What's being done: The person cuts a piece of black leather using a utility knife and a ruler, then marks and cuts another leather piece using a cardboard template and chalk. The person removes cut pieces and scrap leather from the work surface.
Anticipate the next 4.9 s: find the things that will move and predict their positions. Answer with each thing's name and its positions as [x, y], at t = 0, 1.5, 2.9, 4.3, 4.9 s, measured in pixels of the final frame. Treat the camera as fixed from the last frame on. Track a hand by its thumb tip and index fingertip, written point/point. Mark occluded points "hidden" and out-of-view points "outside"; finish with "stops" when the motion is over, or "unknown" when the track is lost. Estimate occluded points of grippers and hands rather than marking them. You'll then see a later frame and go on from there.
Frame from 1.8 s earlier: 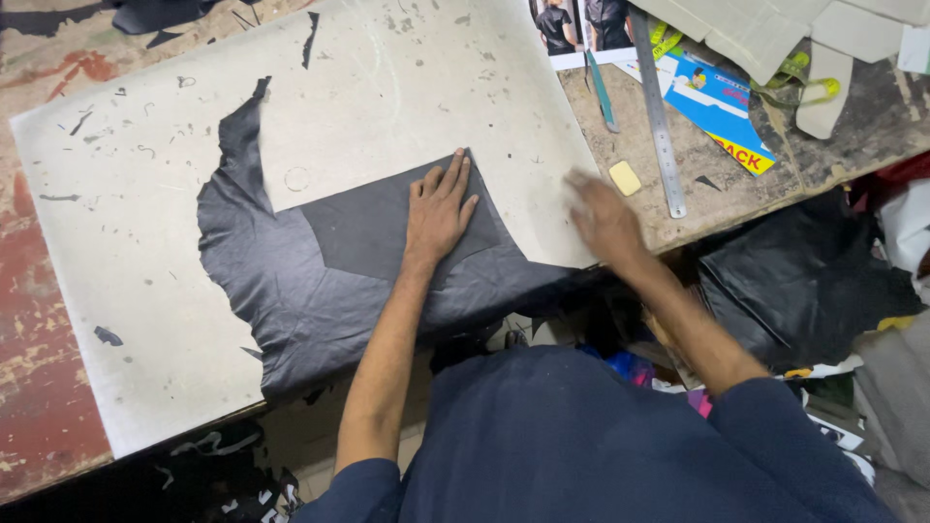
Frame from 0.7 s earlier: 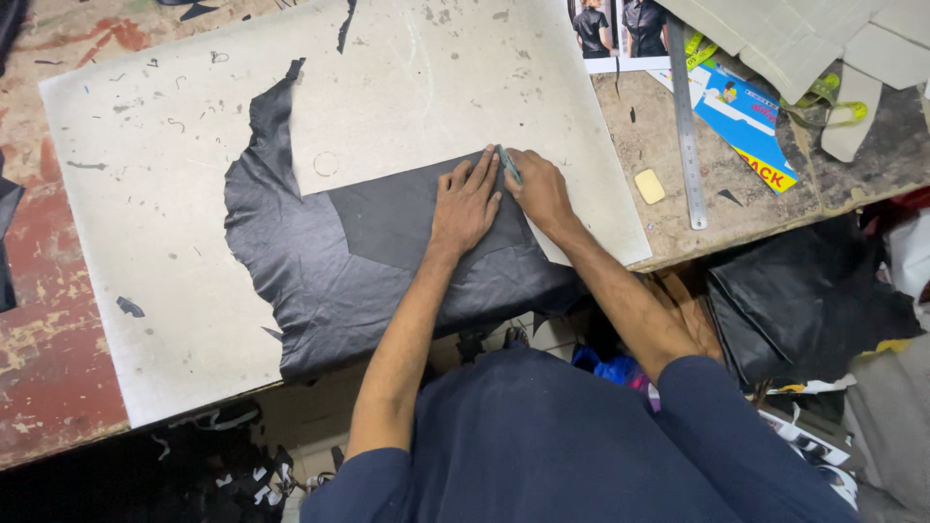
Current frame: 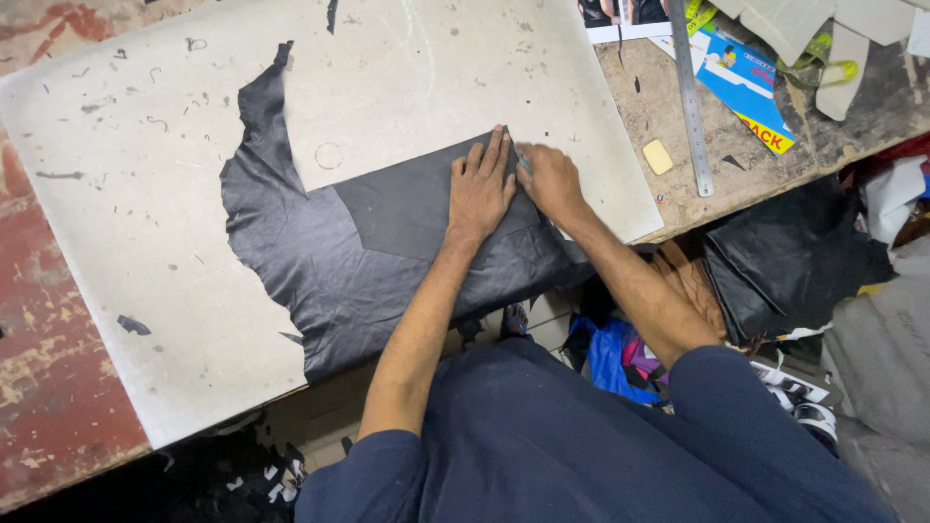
teal utility knife: [523, 163] [491, 176] [441, 221] [486, 204] [486, 196]
left hand: [513, 179]/[503, 136] [460, 167]/[437, 110] [398, 230]/[317, 189] [402, 230]/[327, 189] [333, 192]/[331, 176]
right hand: [520, 166]/[518, 145] [481, 195]/[472, 161] [454, 205]/[431, 221] [497, 197]/[476, 197] [496, 196]/[482, 186]

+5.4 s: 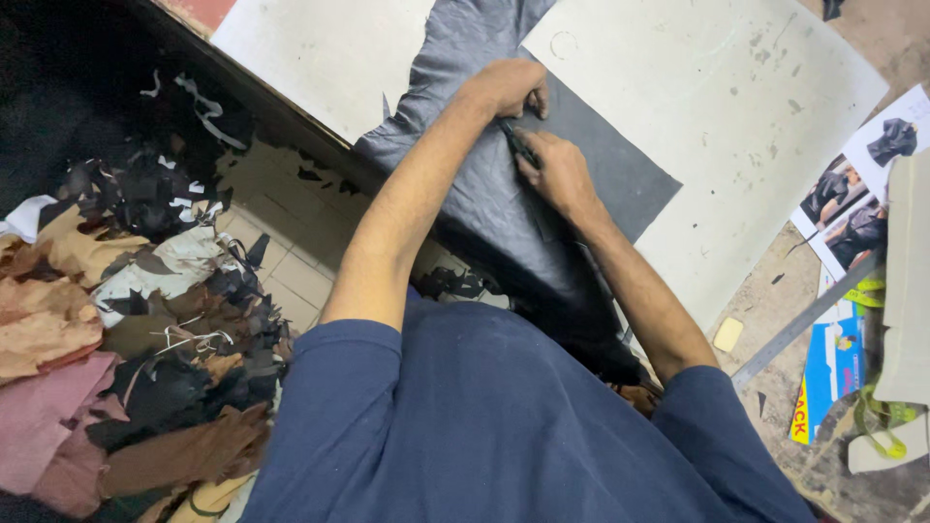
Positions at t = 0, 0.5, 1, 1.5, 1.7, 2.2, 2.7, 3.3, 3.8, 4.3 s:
teal utility knife: [520, 147] [520, 167] [566, 276] [618, 110] [545, 104] [531, 91] [590, 18] [626, 21] stops
dark grey template with matching leather panel: [599, 157] [599, 157] [599, 157] [599, 157] [599, 157] [599, 157] [599, 157] [578, 181] outside hidden
left hand: [518, 109]/[549, 111] [518, 110]/[545, 112] [529, 105]/[540, 105] [539, 149]/[535, 116] [543, 167]/[534, 133] [547, 193]/[536, 161] [543, 182]/[537, 143] [554, 161]/[551, 110] outside unknown
right hand: [522, 156]/[517, 131] [520, 180]/[519, 165] [560, 276]/[555, 251] [619, 127]/[618, 107] [578, 128]/[552, 107] [534, 143]/[516, 137] [608, 49]/[600, 25] [596, 171]/[592, 151] [557, 217]/[566, 189] [547, 258]/[551, 237]

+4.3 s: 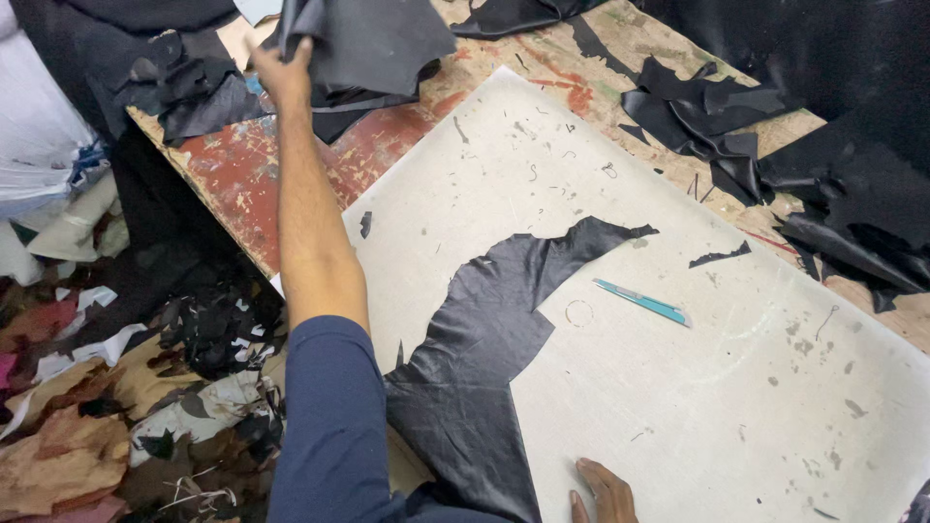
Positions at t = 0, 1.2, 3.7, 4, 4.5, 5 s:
roughly triangular black leather piece: hidden hidden hidden [839, 352] [535, 372] [532, 407]
right hand: [577, 489]/[582, 465] [640, 398]/[661, 362] [610, 435]/[677, 412] [659, 383]/[726, 366] [581, 517]/[607, 509] outside

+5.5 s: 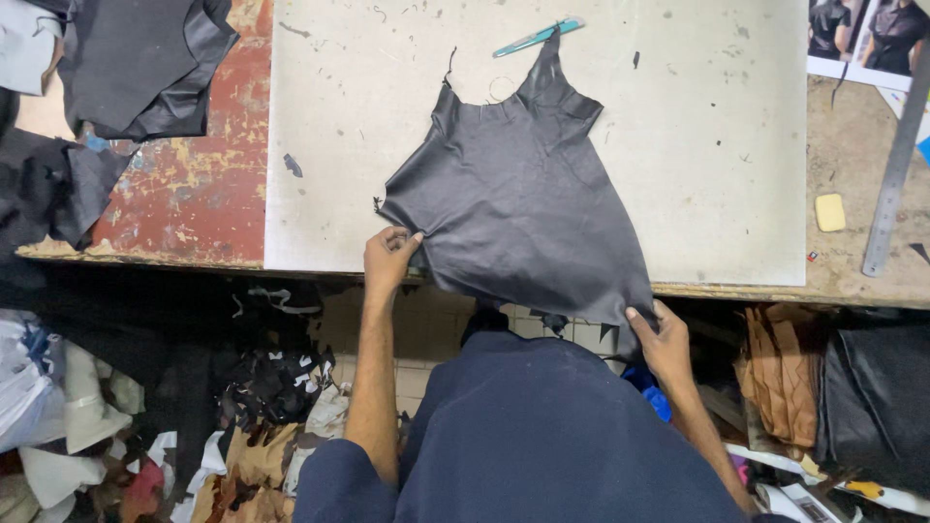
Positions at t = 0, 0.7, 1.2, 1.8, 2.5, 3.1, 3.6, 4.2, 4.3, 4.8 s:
roughly triangular black leather piece: [516, 203] [498, 189] [384, 177] [387, 188] [383, 189] [371, 183] [413, 82] [592, 163] [593, 166] [616, 159]
left hand: [419, 234]/[408, 235] [378, 144]/[388, 142] [266, 194]/[248, 181] [278, 201]/[269, 194] [277, 204]/[266, 200] [259, 119]/[241, 112] [298, 1]/outside [487, 191]/[471, 183] [485, 199]/[462, 186] [653, 186]/[617, 146]
right hand: [627, 311]/[628, 299] [627, 244]/[617, 228] [487, 215]/[503, 209] [501, 232]/[506, 223] [505, 237]/[517, 226] [486, 239]/[497, 227] [648, 109]/[628, 111] [769, 224]/[778, 194] [769, 230]/[773, 202] [763, 250]/[762, 230]

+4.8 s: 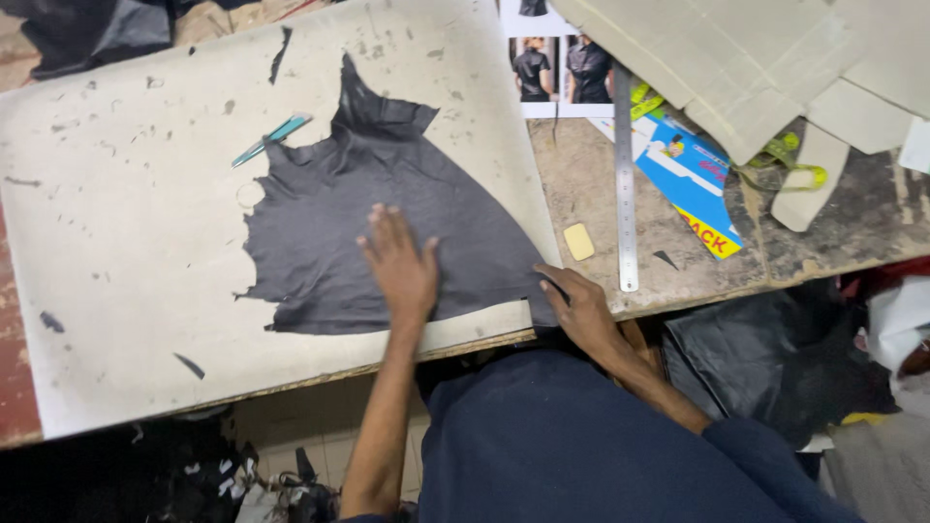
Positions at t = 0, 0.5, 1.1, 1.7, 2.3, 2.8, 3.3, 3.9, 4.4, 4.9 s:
roughly triangular black leather piece: [381, 232] [386, 230] [386, 230] [396, 213] [13, 160] outside stops
long ragged black leather piece: [94, 32] [94, 32] [94, 32] [94, 32] [94, 32] [94, 32] outside outside [265, 272] [359, 283]
left hand: [440, 241]/[394, 212] [487, 259]/[464, 205] [368, 217]/[326, 191] [367, 281]/[365, 276] outside [129, 47]/outside outside outside [186, 225]/[171, 201] [247, 376]/[241, 385]
right hand: [542, 285]/[537, 265] [564, 304]/[566, 274] [564, 306]/[567, 277] [471, 290]/[473, 282] [431, 329]/[420, 314] [450, 316]/[450, 308] [471, 322]/[474, 310] [286, 283]/[296, 237] [463, 280]/[454, 262] [563, 310]/[575, 294]

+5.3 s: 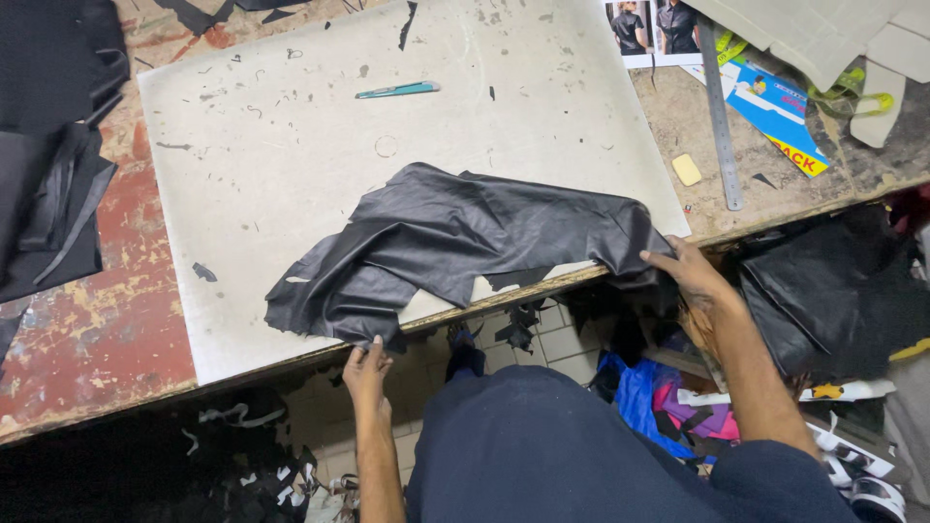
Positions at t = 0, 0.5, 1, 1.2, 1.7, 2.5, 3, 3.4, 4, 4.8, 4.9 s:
long ragged black leather piece: [465, 235] [463, 221] [441, 97] [454, 170] [455, 194] [457, 201] [472, 220] [474, 220] [470, 216] [471, 212] [478, 205]
left hand: [377, 340]/[370, 349] [142, 227]/[171, 208] [206, 179]/[207, 183] [256, 247]/[249, 252] [284, 310]/[252, 318] [296, 239]/[277, 248] [299, 248]/[290, 254] [296, 254]/[286, 260] [284, 245]/[273, 248] [296, 219]/[269, 210] [300, 217]/[284, 211]
right hand: [644, 255]/[646, 242] [785, 126]/[766, 122] [707, 136]/[704, 127] [666, 197]/[658, 189] [667, 269]/[684, 256] [514, 215]/[516, 171] [583, 191]/[604, 152] [587, 198]/[606, 157] [584, 195]/[610, 153] [315, 345]/[287, 299] [351, 336]/[312, 300]

